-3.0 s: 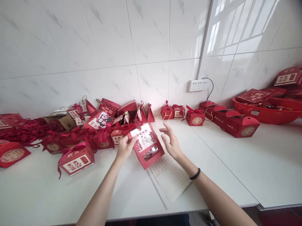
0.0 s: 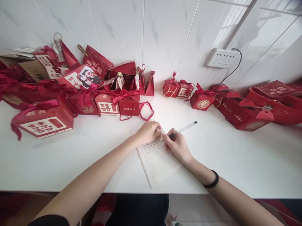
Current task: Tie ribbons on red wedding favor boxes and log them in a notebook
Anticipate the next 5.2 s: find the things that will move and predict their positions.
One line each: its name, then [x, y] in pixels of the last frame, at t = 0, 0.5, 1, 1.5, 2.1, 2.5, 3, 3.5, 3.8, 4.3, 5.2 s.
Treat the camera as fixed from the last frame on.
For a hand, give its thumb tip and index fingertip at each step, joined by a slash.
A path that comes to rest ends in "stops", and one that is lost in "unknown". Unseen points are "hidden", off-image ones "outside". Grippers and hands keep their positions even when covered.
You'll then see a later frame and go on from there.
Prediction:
black and clear pen: [183, 129] [180, 131] [180, 131] [187, 123] [178, 134] [170, 140] [174, 145] stops
white lined notebook: [159, 158] [159, 158] [159, 158] [159, 158] [153, 155] [153, 158] stops
red favor box with cord handles: [129, 104] [129, 104] [129, 104] [129, 104] [129, 104] [129, 104] [129, 104] [110, 102] [129, 88] [155, 105] [145, 118]
red satin ribbon: [126, 95] [126, 95] [126, 95] [126, 95] [126, 95] [126, 95] [126, 95] [126, 95] [150, 91] [156, 109] [150, 119]
left hand: [161, 131]/[162, 130] [163, 140]/[161, 130] [164, 140]/[161, 130] [163, 141]/[161, 130] [157, 146]/[161, 134] [156, 141]/[159, 137] [151, 130]/[153, 132] [151, 127]/[152, 130] [147, 122]/[150, 125] [141, 105]/[143, 108] [144, 106]/[145, 107]
right hand: [161, 134]/[167, 139] [164, 137]/[172, 142] [165, 138]/[172, 142] [172, 124]/[178, 131] [173, 124]/[169, 121] [173, 128]/[165, 123] [139, 109]/[138, 96] [131, 106]/[134, 85] [150, 107]/[163, 82] [157, 119]/[164, 99] [159, 112]/[164, 100]

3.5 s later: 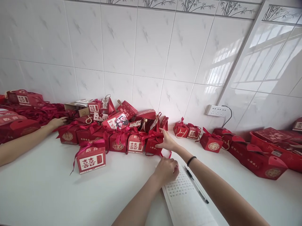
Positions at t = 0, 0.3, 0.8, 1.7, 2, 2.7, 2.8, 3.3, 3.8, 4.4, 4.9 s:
red favor box with cord handles: [154, 144] [176, 140] [180, 150] [178, 160] [178, 161] [179, 163] [178, 163] [179, 164] [169, 152] [170, 152] [174, 151]
red satin ribbon: [153, 136] [177, 137] [181, 150] [178, 159] [178, 159] [180, 159] [179, 158] [180, 156] [164, 152] [169, 145] [175, 145]
left hand: [176, 168]/[177, 171] [172, 163]/[174, 165] [170, 146]/[169, 148] [173, 148]/[172, 148] [173, 149]/[174, 150] [175, 149]/[175, 151] [176, 150]/[176, 152] [182, 157]/[179, 157] [161, 142]/[162, 145] [164, 145]/[156, 141] [170, 154]/[167, 150]
right hand: [157, 145]/[159, 129] [176, 148]/[186, 131] [181, 160]/[187, 143] [185, 154]/[187, 143] [184, 153]/[184, 147] [186, 152]/[185, 151] [185, 152]/[184, 153] [182, 153]/[181, 155] [166, 165]/[180, 147] [175, 158]/[177, 145] [183, 155]/[180, 146]

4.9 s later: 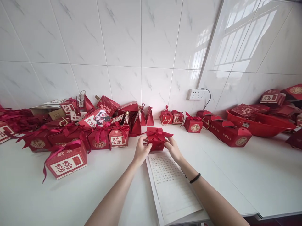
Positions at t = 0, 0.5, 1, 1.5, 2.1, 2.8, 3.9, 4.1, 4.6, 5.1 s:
red favor box with cord handles: [156, 140] [152, 144] [153, 143] [155, 145] [157, 145] [89, 214] outside outside outside outside
red satin ribbon: [156, 134] [154, 137] [155, 138] [159, 142] [161, 141] [99, 179] [75, 214] [98, 194] [99, 198] [96, 208]
left hand: [152, 143]/[149, 140] [150, 142]/[145, 131] [152, 144]/[152, 139] [155, 148]/[155, 143] [154, 141]/[156, 143] [48, 138]/[44, 145] [43, 159]/[44, 169] [98, 197]/[89, 206] [95, 198]/[94, 202] [97, 192]/[96, 196]
right hand: [163, 142]/[161, 134] [157, 145]/[159, 138] [162, 140]/[164, 145] [165, 135]/[163, 139] [167, 135]/[166, 139] [153, 128]/[155, 133] [112, 151]/[125, 158] [111, 179]/[102, 187] [106, 191]/[104, 194] [105, 194]/[105, 194]

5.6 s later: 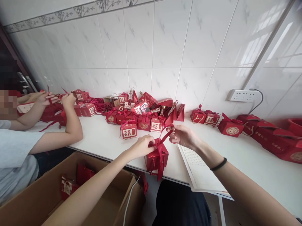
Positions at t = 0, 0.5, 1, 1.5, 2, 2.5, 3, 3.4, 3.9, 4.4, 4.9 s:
red satin ribbon: [159, 144] [159, 142] [157, 142] [156, 144] [156, 145] [158, 145] [156, 144] [156, 144] [155, 143] [159, 131] [161, 112]
left hand: [154, 148]/[153, 147] [135, 132]/[134, 140] [134, 138]/[133, 143] [123, 145]/[119, 151] [115, 163]/[115, 162] [149, 148]/[144, 155] [140, 146]/[133, 150] [131, 133]/[126, 138] [124, 118]/[125, 119] [141, 104]/[147, 106] [153, 105]/[155, 102]
right hand: [173, 126]/[174, 130] [193, 118]/[192, 122] [201, 126]/[205, 127] [184, 142]/[187, 144] [191, 141]/[191, 139] [159, 144]/[167, 150] [170, 141]/[177, 145] [182, 132]/[192, 136] [195, 124]/[199, 130] [186, 106]/[174, 112] [166, 113]/[164, 113]

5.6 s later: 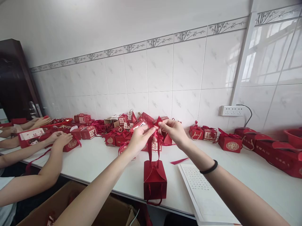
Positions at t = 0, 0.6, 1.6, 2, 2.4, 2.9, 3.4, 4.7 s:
red satin ribbon: [155, 135] [154, 141] [156, 137] [156, 151] [156, 165] [157, 169] [156, 169] [157, 172]
left hand: [157, 127]/[158, 129] [161, 134]/[158, 139] [149, 131]/[153, 132] [132, 148]/[132, 148] [120, 161]/[121, 161] [121, 168]/[122, 168] [142, 168]/[142, 171] [146, 172]/[139, 181]
right hand: [158, 121]/[159, 127] [155, 144]/[157, 139] [161, 131]/[162, 125] [181, 144]/[183, 139] [193, 159]/[192, 159] [201, 166]/[201, 165] [175, 163]/[175, 167] [168, 168]/[174, 177]

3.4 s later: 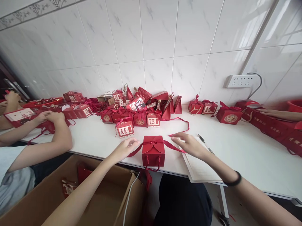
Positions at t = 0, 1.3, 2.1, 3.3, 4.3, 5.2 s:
left hand: [139, 142]/[139, 145] [143, 146]/[137, 153] [141, 145]/[147, 143] [148, 140]/[149, 141] [153, 140]/[150, 143] [148, 147]/[146, 151]
right hand: [172, 137]/[172, 140] [165, 142]/[170, 148] [154, 141]/[149, 143] [156, 142]/[157, 137] [156, 147]/[157, 146] [163, 145]/[169, 148]

